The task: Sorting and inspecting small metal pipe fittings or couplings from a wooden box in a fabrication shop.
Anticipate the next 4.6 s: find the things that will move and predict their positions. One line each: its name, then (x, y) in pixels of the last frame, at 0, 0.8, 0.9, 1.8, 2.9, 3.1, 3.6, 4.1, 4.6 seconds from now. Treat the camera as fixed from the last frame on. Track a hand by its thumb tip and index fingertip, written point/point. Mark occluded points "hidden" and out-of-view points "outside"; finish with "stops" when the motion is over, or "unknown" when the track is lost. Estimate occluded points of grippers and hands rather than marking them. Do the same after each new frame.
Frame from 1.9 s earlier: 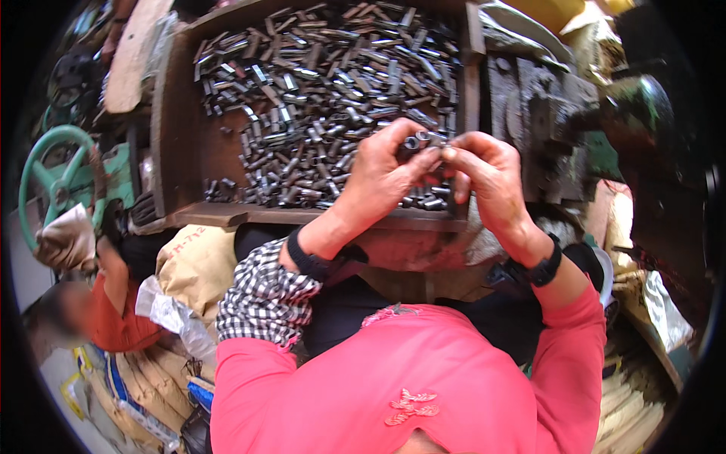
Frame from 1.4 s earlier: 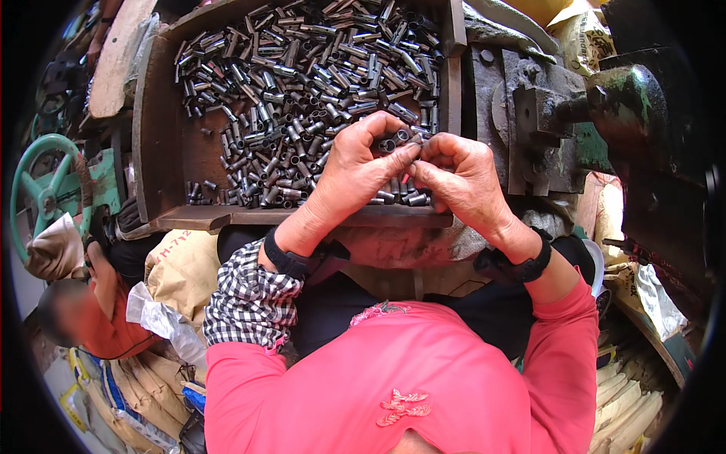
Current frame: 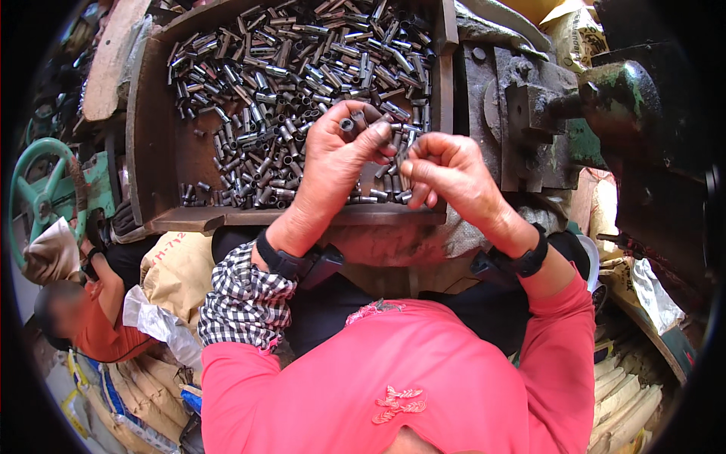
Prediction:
bunch of small metal pipe fittings: (353, 123) (308, 120) (318, 119) (373, 139) (360, 131) (361, 132) (359, 132) (362, 137) (376, 148)
small shiny metal pipe fitting: hidden hidden hidden (411, 138) (432, 128) (413, 141) (413, 140) (417, 146) (422, 153)
left hand: (389, 127)/(386, 119) (331, 106)/(336, 98) (343, 111)/(351, 102) (400, 145)/(402, 137) (387, 136)/(392, 127) (385, 136)/(393, 129) (385, 135)/(392, 130) (391, 141)/(397, 137) (409, 156)/(407, 151)
right hand: (410, 162)/(407, 168) (429, 129)/(429, 127) (423, 118)/(420, 114) (416, 153)/(419, 153) (443, 138)/(438, 134) (437, 139)/(431, 137) (438, 131)/(428, 139) (441, 130)/(431, 141) (435, 135)/(429, 148)

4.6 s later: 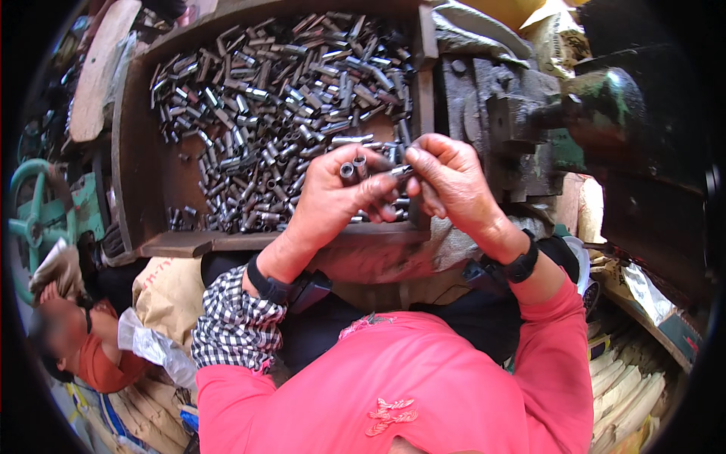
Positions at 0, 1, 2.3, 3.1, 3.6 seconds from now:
bunch of small metal pipe fittings: (354, 169) (350, 150) (460, 104) (475, 119) (471, 108)
small shiny metal pipe fitting: (400, 171) (393, 152) (482, 119) hidden hidden
green press handwheel with plaid cloth wrap: hidden hidden hidden (702, 237) (692, 282)
left hand: (387, 176)/(386, 169) (382, 154)/(380, 145) (484, 121)/(478, 113) (475, 127)/(476, 113) (486, 122)/(482, 114)
right hand: (412, 152)/(407, 165) (678, 316)/(692, 300) unknown

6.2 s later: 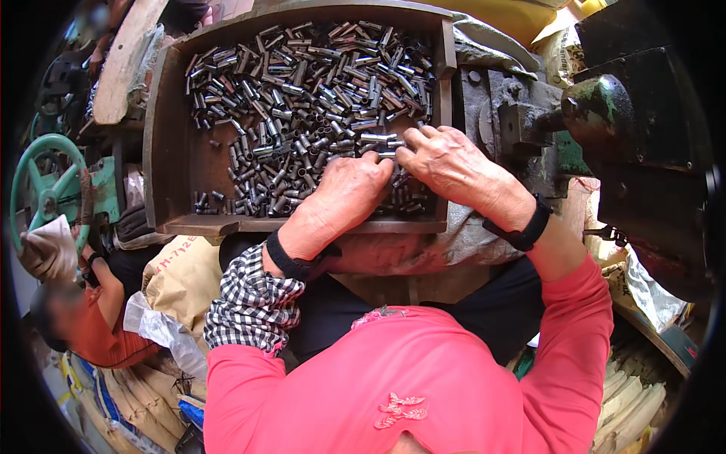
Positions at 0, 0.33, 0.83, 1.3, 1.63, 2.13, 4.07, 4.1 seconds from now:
bunch of small metal pipe fittings: hidden (413, 169) (420, 166) (416, 173) (419, 170) (427, 162) (356, 140) (353, 144)
left hand: (381, 187)/(377, 174) (376, 186)/(369, 172) (378, 170)/(375, 160) (385, 177)/(380, 171) (392, 165)/(398, 163) (400, 156)/(409, 152) (360, 153)/(369, 138) (362, 159)/(369, 146)
right hand: (418, 167)/(414, 158) (425, 176)/(430, 164) (430, 179)/(437, 167) (430, 180)/(430, 167) (432, 178)/(427, 171) (438, 160)/(429, 150) (425, 130)/(423, 124) (424, 130)/(422, 125)

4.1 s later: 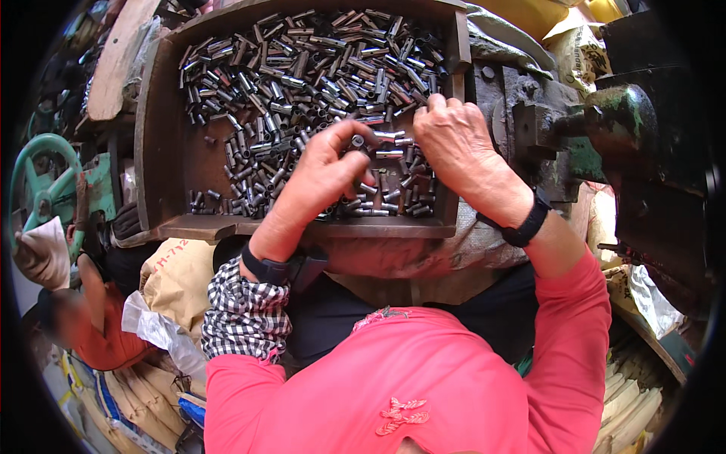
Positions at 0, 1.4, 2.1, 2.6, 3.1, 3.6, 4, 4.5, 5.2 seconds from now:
bunch of small metal pipe fittings: (357, 142) (381, 140) (388, 146) (365, 138) (368, 142) stops
left hand: (367, 158)/(374, 144) (386, 151)/(397, 147) (402, 154)/(408, 151) (372, 149)/(383, 134) (359, 190)/(361, 182) (362, 187)/(364, 184) (385, 171)/(390, 161) (386, 157)/(392, 145) (393, 154)/(397, 152)
right hand: (433, 128)/(431, 122) (437, 152)/(433, 153) (436, 153)/(436, 155) (431, 141)/(429, 139) (422, 159)/(429, 153) (430, 168)/(431, 158) (424, 180)/(425, 172) (425, 166)/(420, 166) (433, 161)/(429, 159)

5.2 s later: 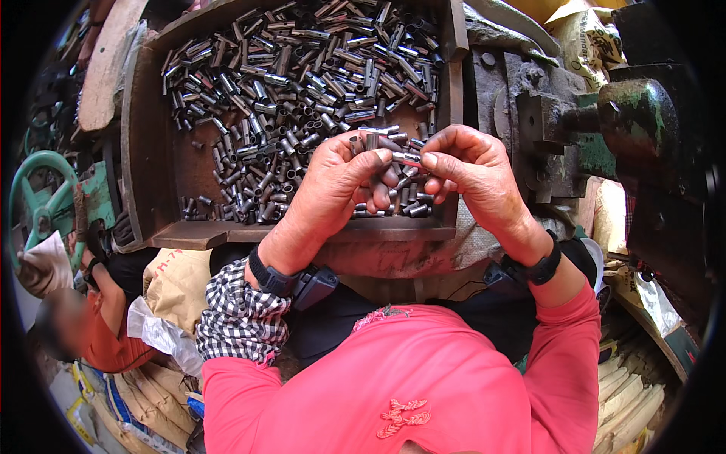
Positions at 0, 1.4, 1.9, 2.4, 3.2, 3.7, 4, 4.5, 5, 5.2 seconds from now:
bunch of small metal pipe fittings: (363, 143) (468, 100) (477, 90) (511, 99) (508, 115) (500, 105) (475, 107) (512, 117) (508, 115) (520, 115)
small shiny metal pipe fitting: (407, 158) (495, 112) (506, 106) (525, 113) hidden hidden hidden hidden hidden hidden
left hand: (386, 151)/(391, 148) (487, 113)/(479, 110) (493, 106)/(489, 104) (525, 117)/(516, 109) (511, 121)/(512, 111) (513, 119)/(508, 109) (500, 122)/(487, 110) (507, 116)/(504, 104) (514, 121)/(513, 108) (521, 121)/(518, 111)
right hand: (430, 158)/(426, 155) (683, 281)/(693, 272) unknown

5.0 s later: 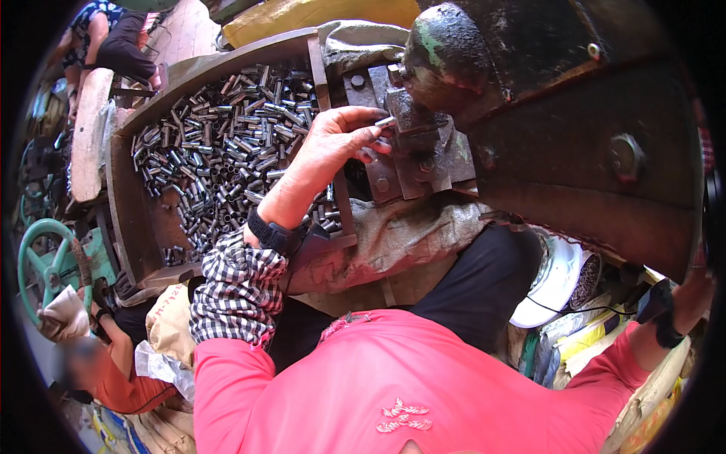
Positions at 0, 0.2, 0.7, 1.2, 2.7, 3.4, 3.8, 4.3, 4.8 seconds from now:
small shiny metal pipe fitting: hidden hidden hidden hidden (317, 165) (320, 176) (318, 174) (321, 180) (313, 185)
left hand: (387, 126)/(393, 114) (396, 124)/(398, 115) (344, 141)/(341, 126) (291, 189)/(295, 182) (312, 193)/(305, 193) (299, 180)/(306, 174) (299, 176)/(309, 169) (308, 185)/(317, 178) (319, 200)/(320, 174)
right hand: (678, 321)/(688, 311) (648, 284)/(667, 264) (631, 317)/(644, 307) (359, 203)/(353, 191) (326, 173)/(321, 162) (331, 167)/(333, 165) (334, 164)/(336, 163) (335, 171)/(339, 168) (321, 182)/(332, 175)

